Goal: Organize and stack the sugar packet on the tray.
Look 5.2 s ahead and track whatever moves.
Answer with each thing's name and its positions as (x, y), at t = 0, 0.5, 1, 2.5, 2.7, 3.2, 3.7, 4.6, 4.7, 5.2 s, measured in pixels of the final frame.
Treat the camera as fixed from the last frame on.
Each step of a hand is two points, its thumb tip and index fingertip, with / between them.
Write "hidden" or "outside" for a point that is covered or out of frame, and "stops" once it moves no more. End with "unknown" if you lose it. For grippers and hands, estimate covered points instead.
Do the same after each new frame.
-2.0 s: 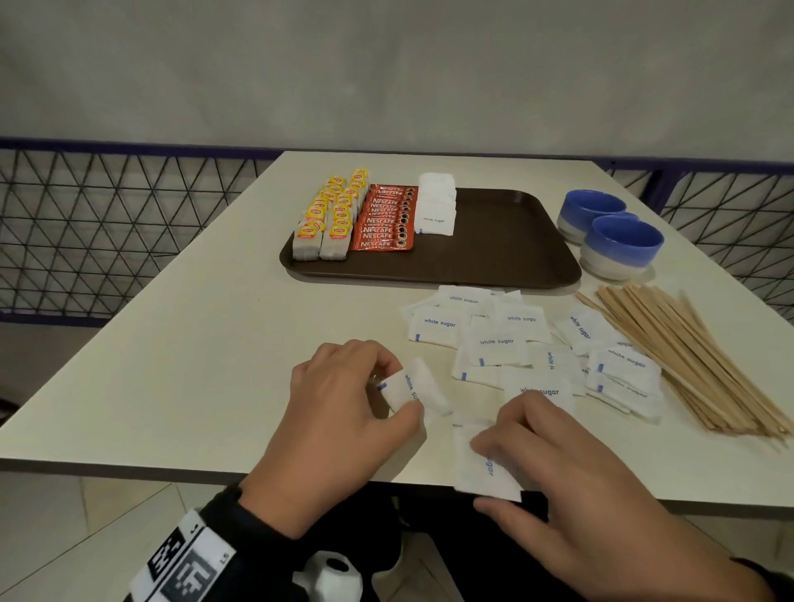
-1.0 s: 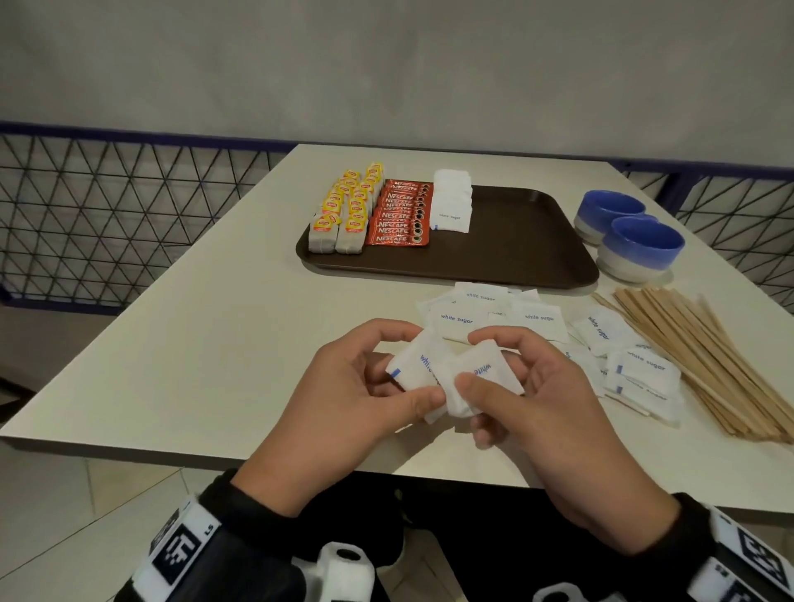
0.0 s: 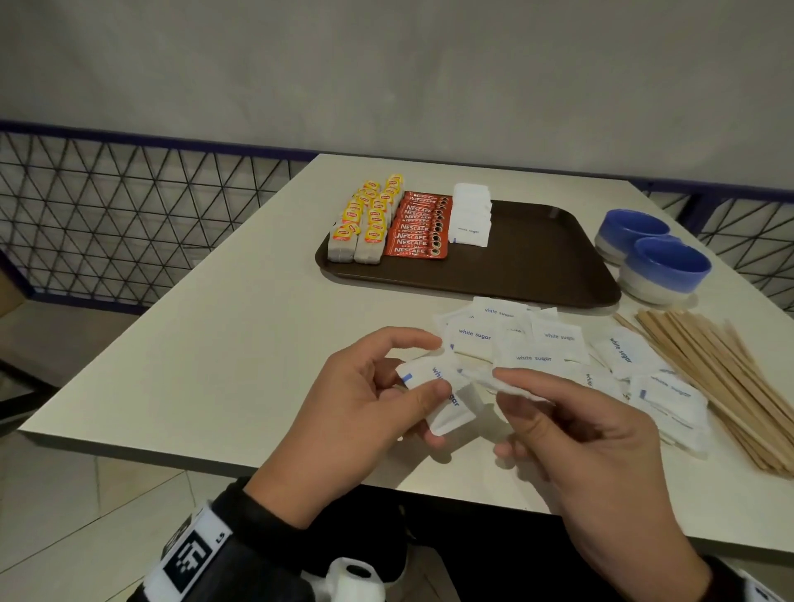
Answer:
small stack of white sugar packets: (437, 389) (449, 395) (459, 388) (479, 230) (479, 238) (474, 245) stops
thin stack of white sugar packets: (470, 335) (470, 335) (470, 335) (470, 335) (470, 335) (470, 335) (470, 335) (461, 335) (459, 337) (448, 379)
left hand: (443, 384)/(444, 347) (437, 390)/(445, 355) (443, 395)/(439, 384) (396, 367)/(401, 352) (396, 380)/(400, 361) (414, 366)/(407, 360) (418, 388)/(406, 376) (398, 364)/(404, 369) (395, 361)/(402, 364) (424, 380)/(437, 354)
right hand: (510, 411)/(504, 380) (466, 429)/(449, 387) (466, 412)/(472, 407) (490, 235)/(491, 234) (490, 238)/(491, 237) (469, 249)/(484, 245) (468, 243)/(478, 236) (463, 345)/(465, 313) (462, 345)/(461, 316) (448, 384)/(441, 380)

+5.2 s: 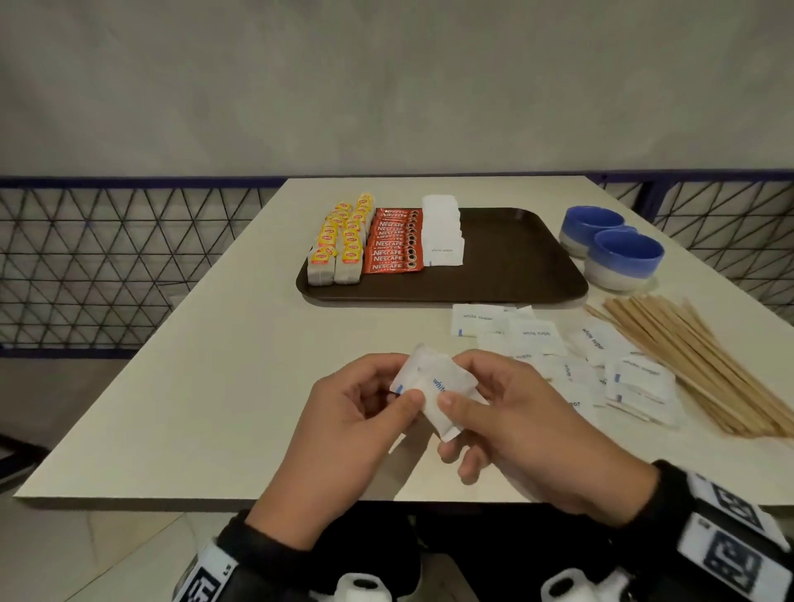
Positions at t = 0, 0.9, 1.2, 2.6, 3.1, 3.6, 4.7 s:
thin stack of white sugar packets: (437, 389) (432, 376) (432, 375) hidden hidden hidden (470, 210)

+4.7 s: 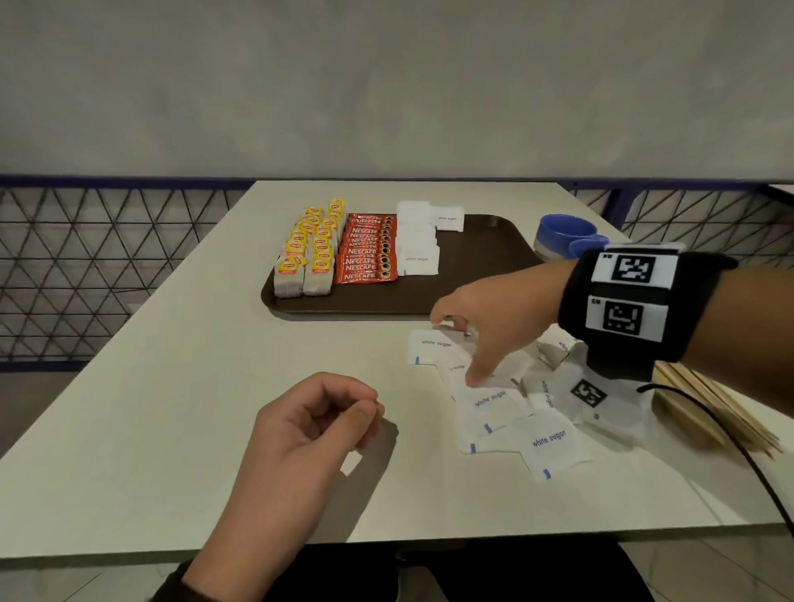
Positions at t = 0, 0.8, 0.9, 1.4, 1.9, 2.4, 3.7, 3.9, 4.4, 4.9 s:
few white sugar packets: (465, 369) (446, 344) (443, 341) (391, 390) (410, 385) (419, 381) (398, 368) stops
bunch of white sugar packets: (432, 346) (418, 338) (413, 328) (355, 371) (335, 367) (327, 365) (316, 365) (320, 367) (322, 369) (325, 371)
left hand: (371, 409)/(377, 413) (361, 403)/(358, 379) (364, 403)/(358, 376) (386, 407)/(381, 381) (364, 399)/(369, 386) (367, 404)/(361, 374) (360, 395)/(353, 371) (366, 400)/(357, 370) (359, 392)/(358, 370) (365, 404)/(354, 362)
right hand: (460, 381)/(436, 332) (432, 343)/(436, 338) (429, 332)/(433, 326) (383, 379)/(382, 367) (361, 373)/(401, 380) (384, 387)/(373, 373) (393, 393)/(388, 368) (391, 387)/(389, 365) (398, 395)/(378, 358) (396, 396)/(368, 347)

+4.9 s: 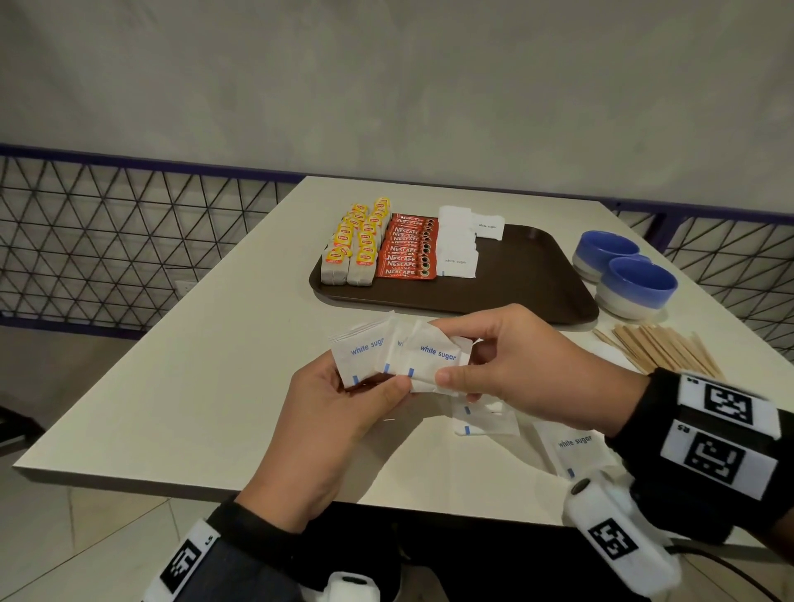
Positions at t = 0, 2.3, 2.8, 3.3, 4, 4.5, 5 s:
few white sugar packets: (435, 356) hidden hidden hidden (487, 230) stops
bunch of white sugar packets: (368, 351) hidden hidden hidden (436, 380) (445, 390) (448, 393)

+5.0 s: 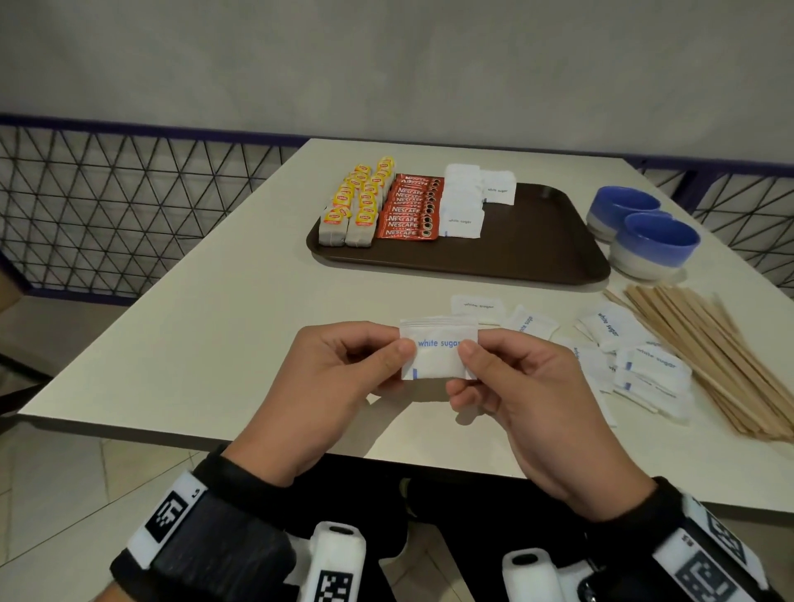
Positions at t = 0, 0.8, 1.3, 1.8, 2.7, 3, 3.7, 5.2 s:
bunch of white sugar packets: (438, 349) (442, 354) (451, 361) hidden hidden hidden hidden (499, 196)
left hand: (402, 348)/(416, 352) (407, 352)/(416, 361) (424, 348)/(421, 345) unknown
right hand: (466, 347)/(449, 348) (468, 348)/(452, 349) (481, 328)/(477, 328) unknown

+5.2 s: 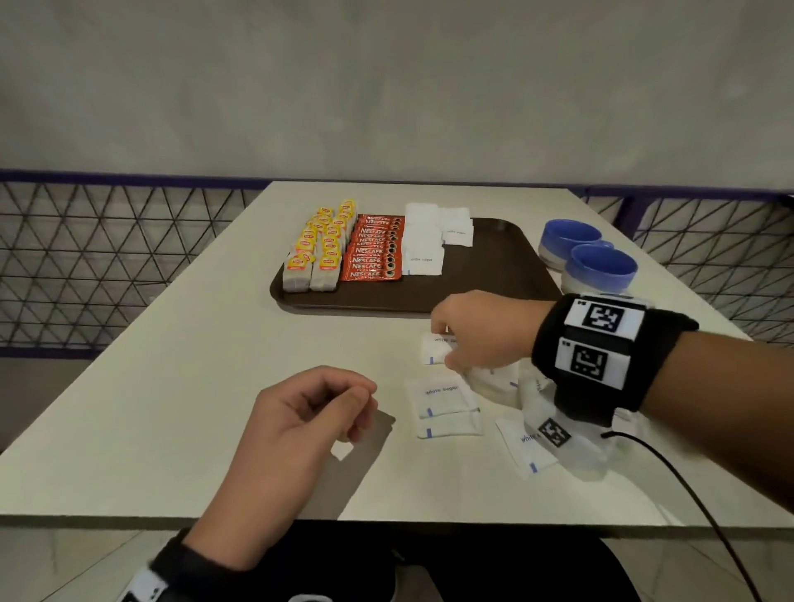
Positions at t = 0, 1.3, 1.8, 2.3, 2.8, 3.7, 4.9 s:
stack of white sugar packets: (438, 348) (439, 389) (400, 422) (404, 391) (406, 397) hidden hidden
left hand: (358, 395)/(376, 401) (360, 396)/(378, 400) (394, 418)/(396, 415) (374, 412)/(372, 367) (380, 425)/(378, 378) unknown
right hand: (447, 359)/(446, 347) (441, 423)/(437, 379) (386, 457)/(392, 420) (411, 404)/(411, 390) (417, 405)/(413, 394) unknown

